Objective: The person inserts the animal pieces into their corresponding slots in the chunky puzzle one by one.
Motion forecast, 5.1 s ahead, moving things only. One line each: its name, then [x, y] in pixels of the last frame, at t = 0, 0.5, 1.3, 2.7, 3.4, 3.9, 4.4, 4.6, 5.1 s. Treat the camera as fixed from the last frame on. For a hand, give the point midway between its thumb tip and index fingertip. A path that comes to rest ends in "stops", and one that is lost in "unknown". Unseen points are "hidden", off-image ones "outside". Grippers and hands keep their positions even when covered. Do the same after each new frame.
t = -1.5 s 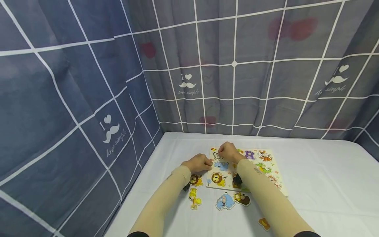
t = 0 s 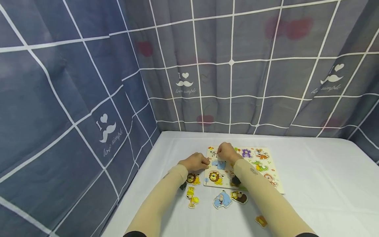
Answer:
right hand: [218, 156] [219, 160] [204, 175] [192, 182] [190, 183] [190, 185] [190, 185] [191, 185] [194, 183]

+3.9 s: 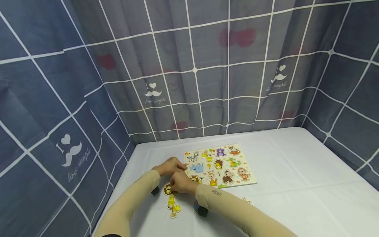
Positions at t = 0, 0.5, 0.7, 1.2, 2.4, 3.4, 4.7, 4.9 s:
lion puzzle piece: [169, 190] [169, 190] [169, 190] [174, 187] [192, 180] stops
right hand: [169, 193] [170, 192] [170, 192] [173, 189] [193, 181] [194, 183] [196, 202] [198, 206]

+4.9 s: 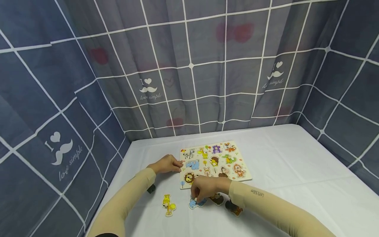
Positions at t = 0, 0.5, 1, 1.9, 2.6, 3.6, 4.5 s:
blue elephant puzzle piece: [196, 202] [197, 202] [194, 189] [199, 168] [196, 166] [193, 164] [192, 165]
right hand: [194, 204] [194, 204] [192, 190] [197, 169] [196, 165] [193, 164] [191, 166]

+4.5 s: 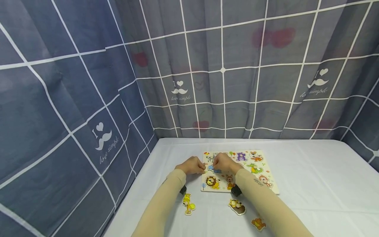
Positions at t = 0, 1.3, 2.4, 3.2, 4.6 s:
yellow giraffe puzzle piece: [188, 204] [188, 204] [188, 204] [188, 207] [194, 210]
right hand: [214, 170] [218, 173] [200, 185] [184, 204] [190, 212]

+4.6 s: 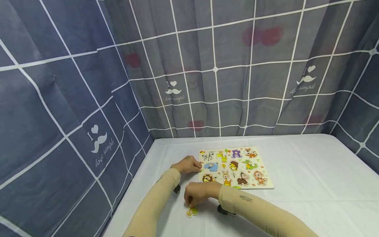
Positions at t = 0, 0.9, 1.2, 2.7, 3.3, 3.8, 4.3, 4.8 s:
yellow giraffe puzzle piece: [192, 209] [199, 199] [201, 192] [222, 170] [224, 163] [225, 160] stops
right hand: [188, 210] [197, 200] [200, 193] [221, 169] [222, 163] [225, 159] stops

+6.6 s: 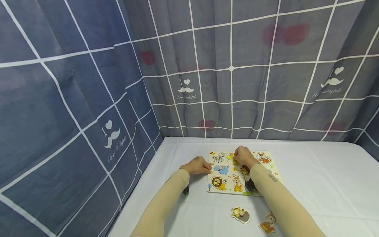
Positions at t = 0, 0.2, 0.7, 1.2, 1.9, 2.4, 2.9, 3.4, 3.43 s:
right hand: [234, 160] [234, 160] [235, 160] [238, 162] [239, 166] [241, 167] [244, 173] [243, 180] [242, 181]

